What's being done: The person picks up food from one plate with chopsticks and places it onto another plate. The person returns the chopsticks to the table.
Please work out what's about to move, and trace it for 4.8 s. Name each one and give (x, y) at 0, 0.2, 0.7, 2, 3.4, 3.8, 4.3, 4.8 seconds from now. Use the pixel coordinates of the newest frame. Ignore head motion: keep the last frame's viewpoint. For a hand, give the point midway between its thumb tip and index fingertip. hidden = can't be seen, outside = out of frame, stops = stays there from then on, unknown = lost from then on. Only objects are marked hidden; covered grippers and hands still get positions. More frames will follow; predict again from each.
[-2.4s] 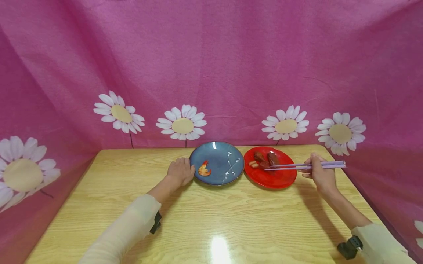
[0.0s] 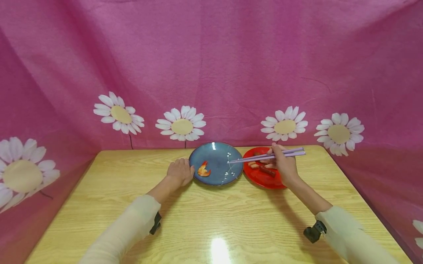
pair of lavender chopsticks: (268, 156) (258, 156) (244, 156) (233, 157) (235, 155) (238, 154) (235, 155) (230, 157)
orange shrimp with red tail: (204, 170) (204, 170) (204, 170) (204, 170) (209, 166) stops
right hand: (271, 147) (262, 147) (248, 147) (236, 148) (237, 146) (242, 145) (236, 147) (231, 148)

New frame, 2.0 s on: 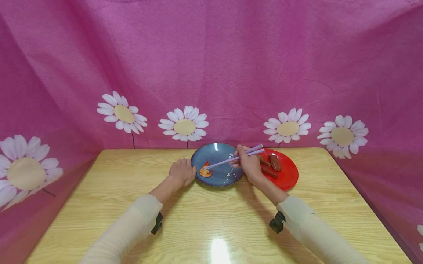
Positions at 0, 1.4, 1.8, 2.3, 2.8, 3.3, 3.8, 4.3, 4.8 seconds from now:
pair of lavender chopsticks: (235, 158) (237, 156) (241, 155) (237, 156) (232, 158) (239, 154) (247, 149) (260, 147) (276, 147)
orange shrimp with red tail: (206, 171) (211, 167) (213, 167) (213, 167) (214, 166) (216, 162) (220, 155) (230, 150) (244, 150)
right hand: (238, 149) (240, 147) (244, 146) (238, 148) (233, 149) (239, 146) (248, 140) (261, 137) (277, 138)

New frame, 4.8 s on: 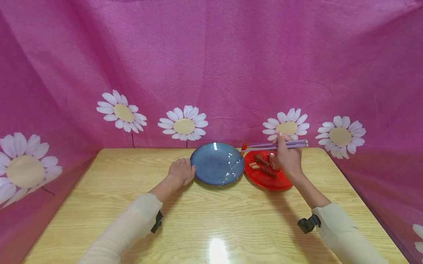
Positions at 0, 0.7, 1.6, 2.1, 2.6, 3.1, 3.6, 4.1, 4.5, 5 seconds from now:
pair of lavender chopsticks: (275, 147) (295, 151) (317, 157) (320, 160) (316, 158) (312, 158) (310, 159) stops
orange shrimp with red tail: (243, 150) (261, 153) (282, 159) (287, 165) (285, 165) (286, 168) (284, 169) (281, 170) stops
right hand: (276, 138) (295, 142) (315, 147) (317, 150) (313, 148) (310, 148) (309, 149) (308, 150) (309, 148) (306, 150)

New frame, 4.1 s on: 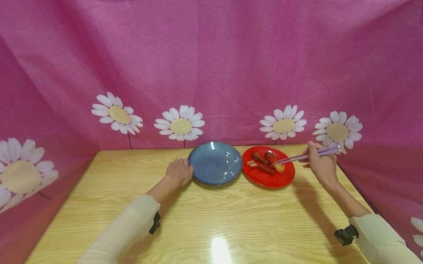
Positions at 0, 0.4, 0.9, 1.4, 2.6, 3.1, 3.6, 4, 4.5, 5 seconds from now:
pair of lavender chopsticks: (306, 156) (307, 154) (305, 156) (298, 163) (272, 196) (264, 204) (258, 209) (255, 214) (253, 220) (252, 220)
right hand: (305, 147) (306, 145) (302, 147) (295, 157) (266, 194) (258, 204) (256, 213) (255, 219) (254, 223) (252, 222)

